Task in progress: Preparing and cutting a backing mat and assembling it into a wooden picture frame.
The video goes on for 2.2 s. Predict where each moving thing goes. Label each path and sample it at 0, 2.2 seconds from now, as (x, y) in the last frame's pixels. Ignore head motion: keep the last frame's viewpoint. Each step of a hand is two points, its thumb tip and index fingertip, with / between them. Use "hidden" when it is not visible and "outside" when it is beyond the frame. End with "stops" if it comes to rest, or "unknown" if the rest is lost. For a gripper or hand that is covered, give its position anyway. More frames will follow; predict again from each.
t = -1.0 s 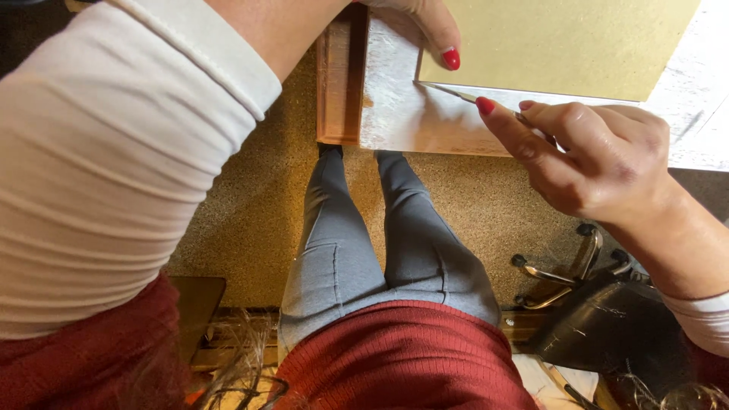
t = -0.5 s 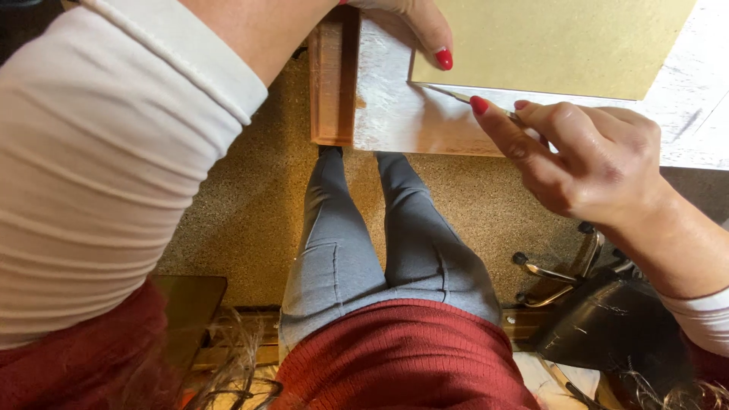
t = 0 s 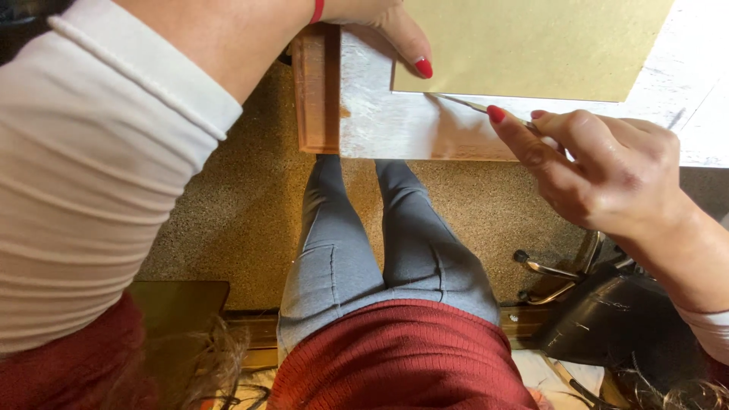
metal scalpel: (503, 115) (573, 143)
left hand: (428, 75)/(392, 59) (380, 70)/(357, 42)
right hand: (530, 129)/(498, 116) (632, 170)/(593, 152)

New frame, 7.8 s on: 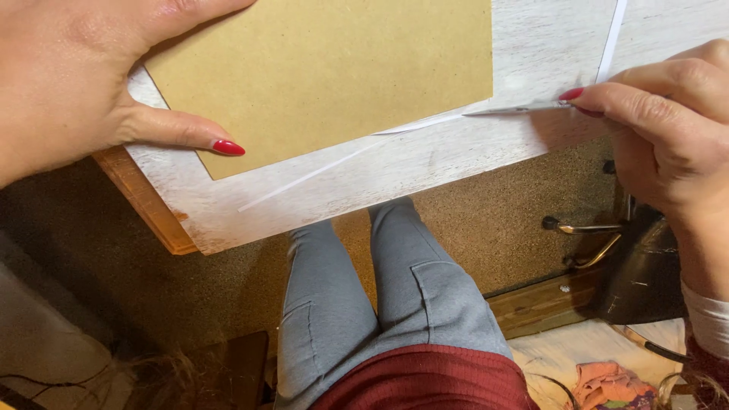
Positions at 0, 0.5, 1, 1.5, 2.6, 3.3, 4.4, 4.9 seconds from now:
metal scalpel: (552, 105) (568, 112) (503, 128) (403, 137) (455, 131) (398, 220) (387, 229) (432, 200)
short thin white paper sliver: (336, 163) (336, 163) (336, 163) (336, 163) (336, 163) (336, 163) (373, 183) (413, 157)
right hand: (604, 99)/(581, 97) (560, 136)/(567, 122) (543, 160)/(521, 131) (479, 153)/(426, 142) (533, 143)/(479, 141) (425, 198)/(432, 187) (422, 214)/(425, 208) (453, 188)/(456, 171)

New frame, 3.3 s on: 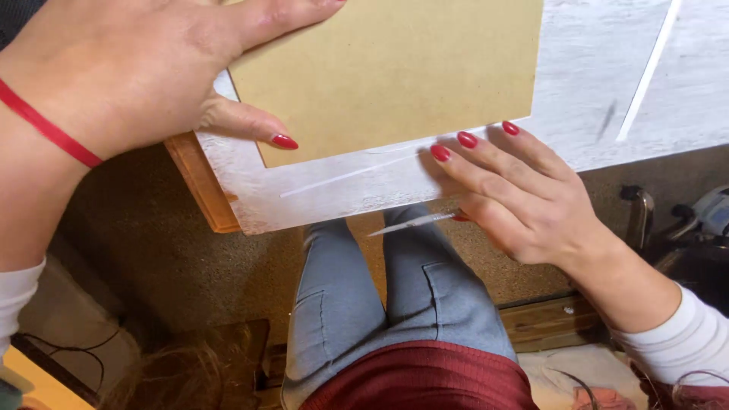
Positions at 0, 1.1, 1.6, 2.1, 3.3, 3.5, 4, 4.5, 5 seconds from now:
metal scalpel: (433, 218) (422, 224) (466, 201) (700, 23) hidden hidden outside hidden hidden
short thin white paper sliver: (364, 171) (408, 179) (449, 158) outside (702, 17) (702, 17) (702, 17) (702, 17) (710, 24)
long white paper strip: (650, 68) (650, 68) (650, 68) (650, 68) (650, 68) (650, 68) (650, 68) outside outside
right hand: (463, 198)/(471, 187) (458, 213)/(461, 207) (489, 191)/(493, 175) (713, 47)/outside unknown

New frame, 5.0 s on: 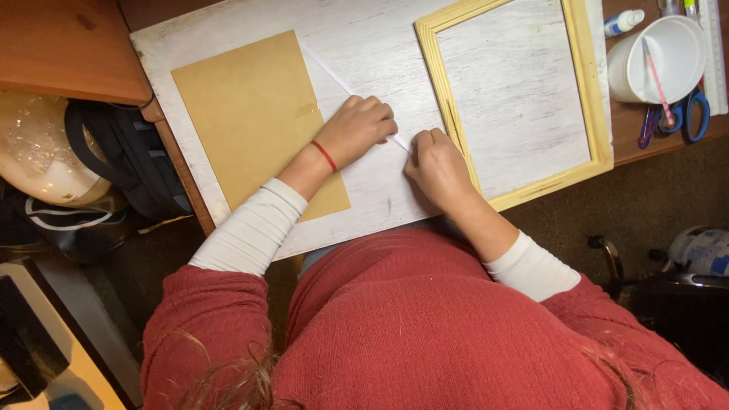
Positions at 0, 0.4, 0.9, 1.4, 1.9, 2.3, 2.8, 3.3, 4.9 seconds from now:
long white paper strip: (351, 93) (372, 127) hidden hidden hidden hidden hidden hidden hidden
left hand: (385, 137)/(389, 134) (406, 149)/(417, 132) (381, 59)/(385, 41) (510, 41)/(530, 34) (551, 5)/(576, 12) (544, 6)/(555, 29) (545, 25)/(555, 11) (578, 17)/(622, 20) (240, 192)/(219, 179)
right hand: (412, 159)/(419, 146) (417, 147)/(417, 139) (406, 129)/(424, 97) (530, 75)/(526, 95) (560, 22)/outside (538, 55)/outside (556, 72)/(556, 2) (641, 22)/outside (450, 84)/(445, 69)

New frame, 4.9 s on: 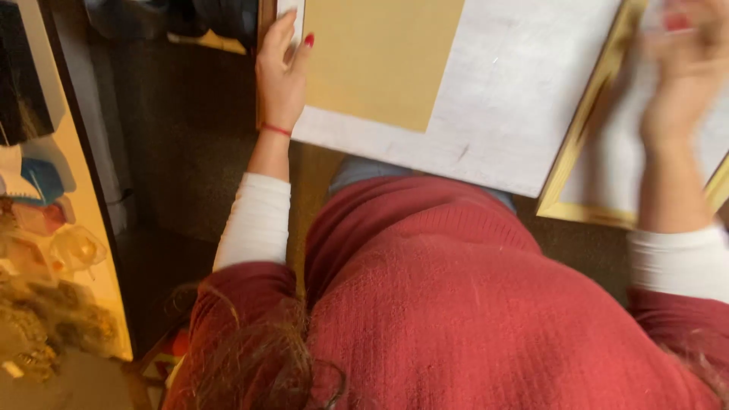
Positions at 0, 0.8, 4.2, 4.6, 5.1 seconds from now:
tan backing board: (376, 51) (376, 51) outside outside outside
white paper sheet: hidden hidden (671, 123) (637, 200) (614, 180)
left hand: (311, 42)/(295, 11) (295, 26)/outside (299, 71)/(319, 38) (337, 85)/(365, 61) (502, 104)/(529, 58)
right hand: (621, 49)/(626, 26) (442, 67)/(462, 38) outside outside (682, 258)/(682, 267)

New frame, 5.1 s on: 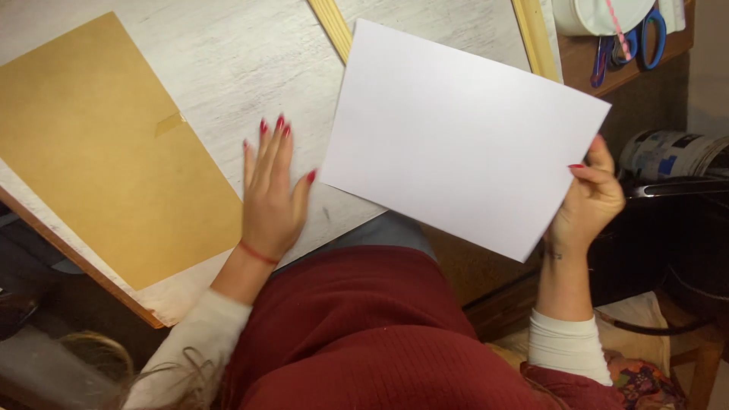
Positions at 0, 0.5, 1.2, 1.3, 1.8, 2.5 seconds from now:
white paper sheet: (461, 137) (416, 135) (391, 99) (394, 100) (364, 119) (373, 117)
left hand: (309, 173)/(289, 131) (388, 121)/(347, 51) (215, 89)/(128, 25) (215, 123)/(209, 108) (292, 154)/(308, 157) (266, 139)/(301, 139)
right hand: (564, 160)/(570, 170) (495, 169)/(505, 146) (501, 136)/(502, 105) (498, 114)/(512, 72) (379, 114)/(435, 33) (317, 272)/(294, 193)

